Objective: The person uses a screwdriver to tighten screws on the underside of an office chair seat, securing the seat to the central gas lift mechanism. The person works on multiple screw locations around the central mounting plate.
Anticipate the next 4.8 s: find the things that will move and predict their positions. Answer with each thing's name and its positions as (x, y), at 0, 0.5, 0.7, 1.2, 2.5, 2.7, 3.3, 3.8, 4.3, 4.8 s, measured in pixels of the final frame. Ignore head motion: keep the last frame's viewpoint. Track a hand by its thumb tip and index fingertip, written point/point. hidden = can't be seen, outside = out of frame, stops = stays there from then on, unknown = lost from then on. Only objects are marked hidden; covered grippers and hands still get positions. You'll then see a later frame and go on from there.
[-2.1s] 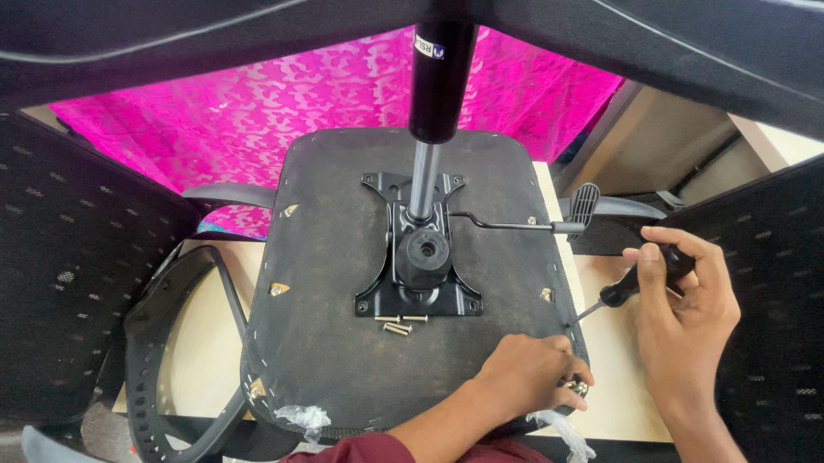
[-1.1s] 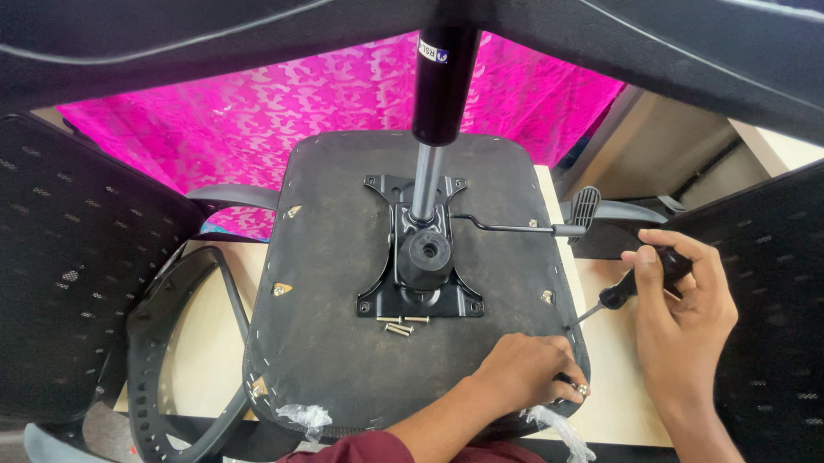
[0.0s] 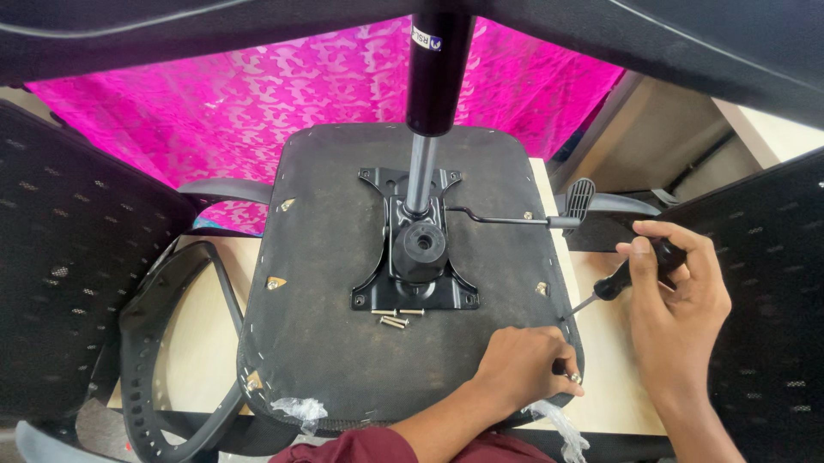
black-handled screwdriver: (618, 280) (620, 281) (618, 282) (614, 256) (605, 257) (599, 254) (593, 249) stops
silver screw: (574, 378) (574, 379) (575, 373) hidden (405, 324) stops
left hand: (582, 396)/(567, 378) (576, 395)/(576, 382) (581, 389)/(567, 373) (477, 343)/(471, 329) (527, 322)/(530, 301) (528, 329)/(528, 295) stops
right hand: (639, 243)/(642, 229) (637, 245)/(642, 230) (635, 243)/(642, 232) (636, 235)/(662, 218) (619, 231)/(640, 208) (614, 224)/(636, 198) (614, 215)/(639, 180) (622, 219)/(622, 193) (626, 205)/(629, 178) (620, 211)/(625, 189)

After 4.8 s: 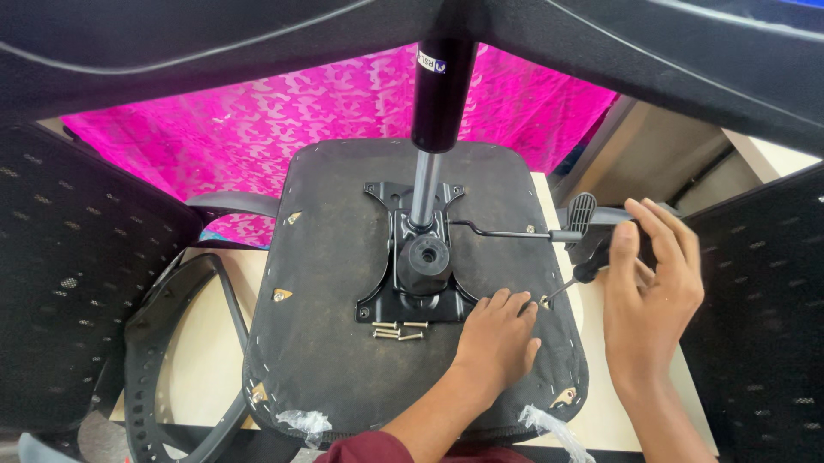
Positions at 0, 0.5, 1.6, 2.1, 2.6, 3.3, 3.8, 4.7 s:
left hand: (535, 343)/(530, 305) (536, 343)/(531, 307) (602, 279)/(601, 231) (611, 274)/(607, 228) (613, 273)/(618, 220) stops
right hand: (624, 227)/(629, 205) (622, 231)/(630, 210) (614, 229)/(624, 212) (617, 225)/(631, 210) (619, 231)/(640, 206) (646, 240)/(659, 212) (642, 238)/(650, 203) (636, 229)/(631, 204)

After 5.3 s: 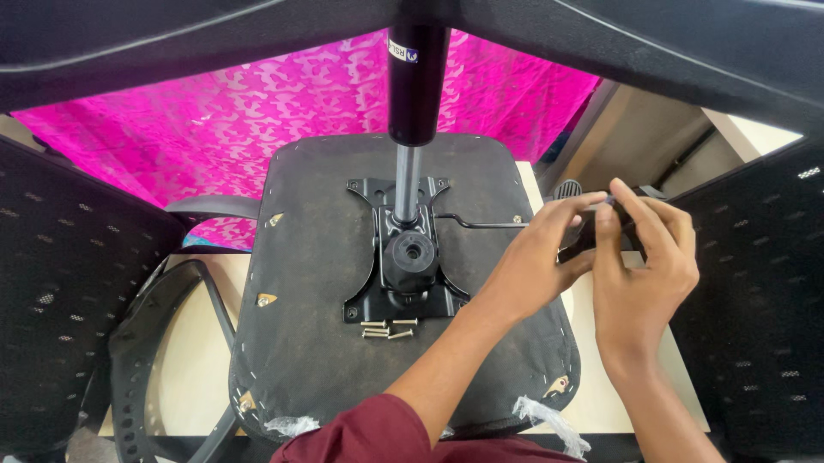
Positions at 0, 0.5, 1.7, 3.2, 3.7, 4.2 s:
left hand: (602, 252)/(601, 193) (611, 248)/(607, 198) (606, 251)/(602, 200) (606, 253)/(601, 199) (604, 253)/(594, 206) (592, 258)/(586, 211)
right hand: (607, 208)/(615, 181) (627, 219)/(644, 182) (625, 215)/(631, 179) (620, 220)/(637, 185) (618, 208)/(623, 185) (597, 213)/(610, 189)

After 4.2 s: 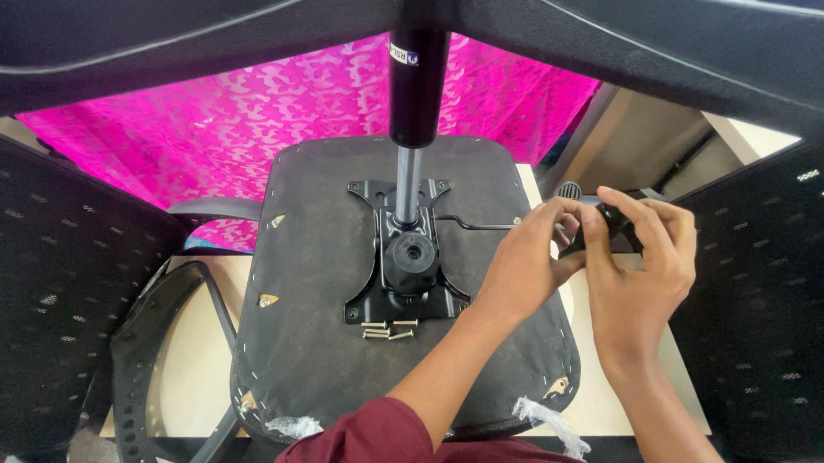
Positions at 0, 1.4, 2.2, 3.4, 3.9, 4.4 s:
left hand: (590, 261)/(583, 214) (593, 259)/(590, 212) (598, 258)/(595, 210) (597, 258)/(600, 207) (593, 262)/(583, 215) (594, 260)/(593, 204)
right hand: (593, 216)/(606, 191) (614, 211)/(616, 181) (617, 210)/(619, 184) (619, 213)/(625, 186) (599, 214)/(611, 196) (602, 211)/(612, 187)

